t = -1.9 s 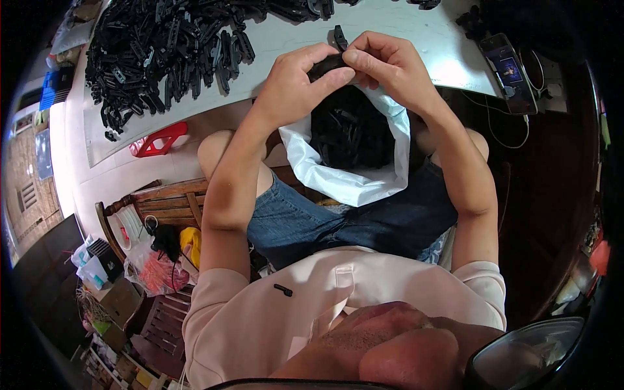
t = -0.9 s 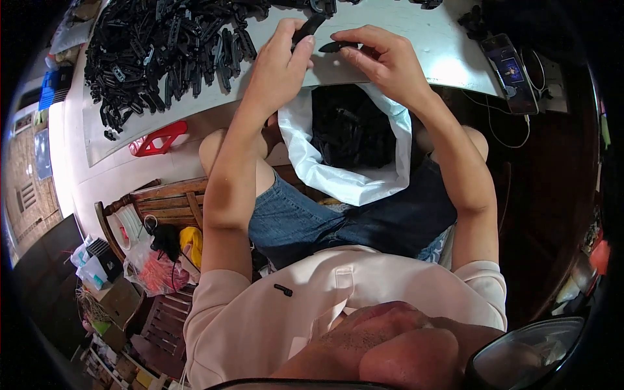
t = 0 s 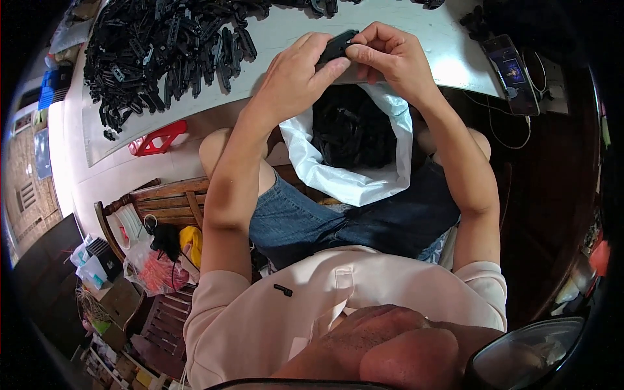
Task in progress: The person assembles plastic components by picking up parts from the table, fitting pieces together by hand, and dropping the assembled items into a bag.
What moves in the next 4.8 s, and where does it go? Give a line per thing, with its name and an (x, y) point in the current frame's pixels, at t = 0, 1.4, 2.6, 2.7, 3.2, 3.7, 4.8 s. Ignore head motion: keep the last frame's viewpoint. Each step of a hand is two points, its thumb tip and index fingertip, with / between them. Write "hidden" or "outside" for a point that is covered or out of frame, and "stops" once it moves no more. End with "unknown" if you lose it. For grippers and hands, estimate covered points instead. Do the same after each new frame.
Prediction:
long black plastic part: hidden (312, 21) (330, 44) (333, 45) hidden hidden hidden
short black plastic part: hidden (358, 17) (339, 43) (342, 44) hidden hidden hidden
short black plastic part: hidden hidden hidden hidden outside (363, 8) (346, 33)
left hand: (343, 61)/(333, 44) (307, 33)/(297, 21) (343, 53)/(332, 45) (346, 52)/(338, 45) (325, 15)/(339, 1) (329, 34)/(336, 22) (349, 43)/(343, 23)
right hand: (351, 49)/(349, 49) (368, 23)/(365, 14) (348, 41)/(342, 41) (353, 41)/(349, 44) (368, 7)/outside (369, 15)/(375, 11) (354, 32)/(346, 27)

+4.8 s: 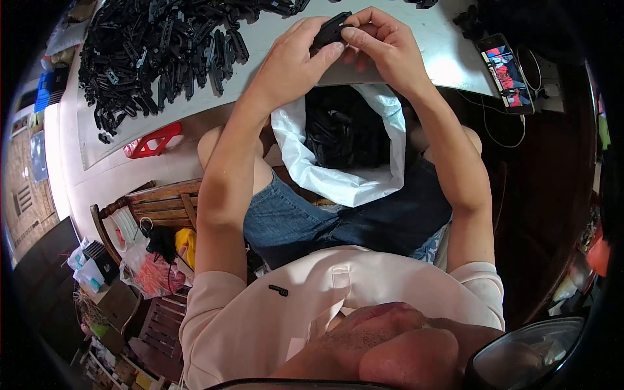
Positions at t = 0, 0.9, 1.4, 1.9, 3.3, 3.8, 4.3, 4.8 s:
long black plastic part: hidden hidden (282, 18) (280, 28) (336, 37) hidden hidden hidden
short black plastic part: hidden hidden hidden (410, 13) (345, 40) hidden hidden hidden
short black plastic part: hidden hidden (394, 14) (394, 14) (394, 14) (394, 14) (386, 21) (367, 27)
left hand: (340, 44)/(334, 24) (300, 18)/(285, 3) (288, 32)/(274, 31) (279, 34)/(270, 24) (343, 49)/(338, 35) (332, 27)/(327, 20) (310, 28)/(320, 16) (326, 28)/(319, 13)
right hand: (345, 33)/(338, 28) (358, 40)/(363, 40) (415, 6)/(417, 0) (404, 10)/(407, 6) (351, 36)/(343, 39) (346, 68)/(354, 74) (391, 23)/(388, 17) (363, 31)/(370, 30)

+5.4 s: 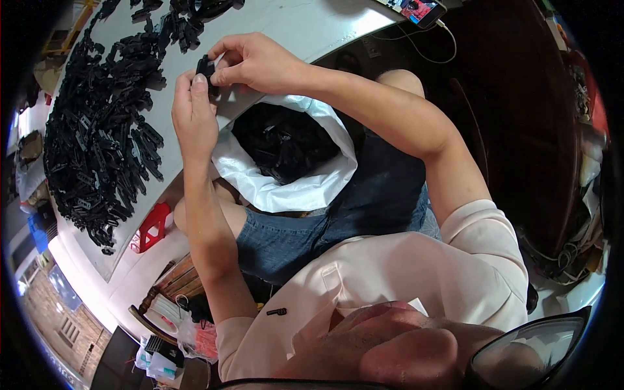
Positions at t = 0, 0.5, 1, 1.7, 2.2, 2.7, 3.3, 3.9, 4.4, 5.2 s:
short black plastic part: (211, 74) (213, 80) (209, 82) (206, 80) (216, 101) hidden hidden hidden hidden hidden
long black plastic part: (204, 70) (209, 76) (207, 75) (208, 75) (217, 102) hidden hidden hidden hidden hidden
bunch of long black plastic parts: hidden hidden hidden hidden (127, 73) (127, 73) (127, 73) (127, 73) (127, 73) (156, 61)
bunch of short black plastic parts: hidden hidden hidden hidden (202, 12) (202, 12) (202, 12) (202, 12) (202, 12) (224, 11)
left hand: (200, 76)/(206, 71) (225, 86)/(204, 65) (227, 82)/(203, 70) (221, 84)/(205, 73) (224, 91)/(224, 91) (205, 88)/(201, 93) (191, 83)/(188, 88) (182, 82)/(181, 85) (174, 58)/(159, 54) (181, 55)/(160, 44)
right hand: (213, 78)/(212, 67) (213, 77)/(219, 73) (214, 73)/(222, 73) (218, 71)/(217, 77) (224, 83)/(236, 87) (227, 71)/(240, 65) (224, 72)/(233, 66) (233, 83)/(238, 79) (234, 79)/(242, 75) (197, 27)/(205, 4)

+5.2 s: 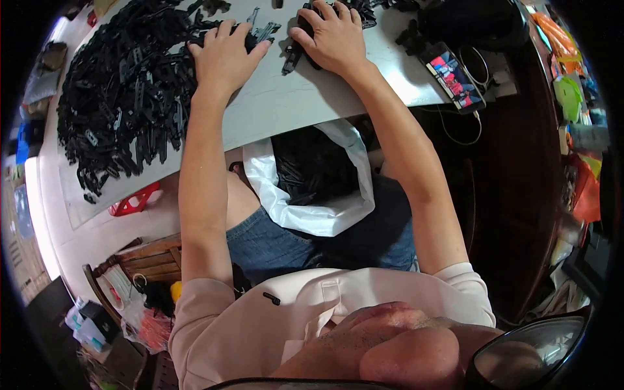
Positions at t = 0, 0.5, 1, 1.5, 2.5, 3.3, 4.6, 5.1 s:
bunch of long black plastic parts: (244, 37) (260, 38) (257, 34) (218, 76) stops
bunch of short black plastic parts: (327, 29) (324, 53) (340, 52) stops
long black plastic part: hidden hidden hidden (234, 79) (234, 77) (251, 75) hidden hidden
short black plastic part: hidden hidden hidden hidden (259, 79) (286, 78) hidden hidden
long black plastic part: (292, 57) (293, 84) (292, 82) stops
left hand: (261, 45)/(244, 23) (256, 44)/(238, 23) (247, 40)/(232, 20) (246, 71)/(240, 60) (239, 78)/(245, 60) (252, 80)/(253, 66) (220, 110)/(218, 99) (215, 105)/(213, 96)
right hand: (292, 29)/(304, 12) (293, 48)/(312, 34) (262, 87)/(282, 68) (252, 94)/(265, 86) (267, 89)/(272, 79) (292, 86)/(288, 73) (298, 117)/(299, 105) (311, 79)/(312, 61)

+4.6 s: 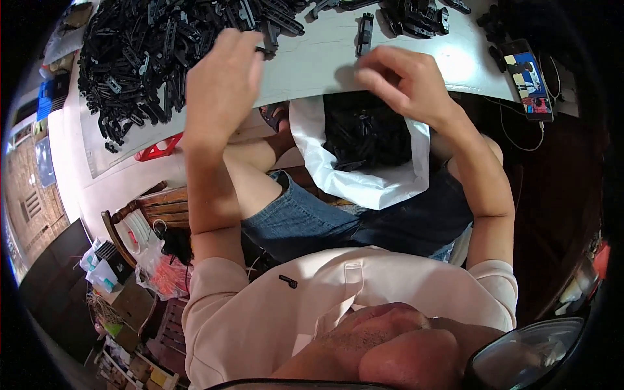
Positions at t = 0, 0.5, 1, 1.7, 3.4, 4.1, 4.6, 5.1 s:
long black plastic part: hidden (272, 42) (315, 28) (346, 30) (353, 97) hidden hidden hidden
short black plastic part: (390, 21) (390, 21) (391, 30) (381, 51) (365, 98) hidden hidden hidden
long black plastic part: hidden hidden hidden hidden hidden (297, 47) (312, 57) (339, 47)
short black plastic part: hidden hidden hidden hidden hidden (422, 27) (417, 26) (386, 58)
left hand: (270, 58)/(268, 45) (263, 51)/(261, 40) (303, 34)/(309, 29) (355, 42)/(357, 30) (354, 110)/(335, 81) (305, 56)/(289, 60) (312, 62)/(298, 58) (326, 62)/(334, 58)
right hand: (362, 79)/(364, 66) (380, 40)/(383, 20) (384, 39)/(396, 23) (395, 43)/(372, 39) (373, 101)/(372, 94) (421, 30)/(431, 19) (414, 30)/(419, 11) (388, 70)/(379, 50)

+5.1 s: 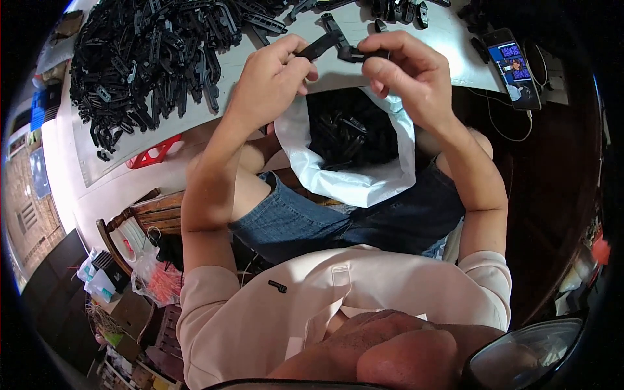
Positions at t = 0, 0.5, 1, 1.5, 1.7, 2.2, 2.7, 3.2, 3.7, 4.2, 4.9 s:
long black plastic part: (318, 47) (328, 61) (329, 57) (333, 56) (333, 57) (344, 73) hidden hidden hidden hidden hidden
short black plastic part: (363, 55) (348, 66) (344, 65) (340, 69) (344, 64) (355, 75) hidden hidden hidden hidden hidden
long black plastic part: (334, 30) (334, 30) (334, 30) (334, 30) (334, 30) (334, 30) (334, 30) (329, 32) (362, 36) (359, 41) hidden
short black plastic part: (381, 27) (381, 27) (381, 27) (381, 27) (381, 27) (381, 27) (390, 33) (379, 41) (373, 50) (371, 46) hidden
left hand: (305, 63)/(314, 58) (325, 81)/(330, 56) (336, 84)/(329, 56) (334, 80)/(329, 51) (338, 80)/(333, 53) (344, 87)/(343, 69) (330, 41)/(346, 25) (320, 47)/(312, 29) (356, 63)/(353, 31) (364, 58)/(355, 42) (353, 21)/(346, 3)
right hand: (365, 66)/(355, 47) (346, 79)/(346, 58) (345, 77)/(351, 56) (346, 78)/(342, 67) (348, 72)/(342, 60) (357, 90)/(358, 77) (377, 54)/(388, 41) (384, 38)/(375, 28) (379, 30)/(361, 44) (378, 36)/(361, 46) (378, 52)/(387, 58)

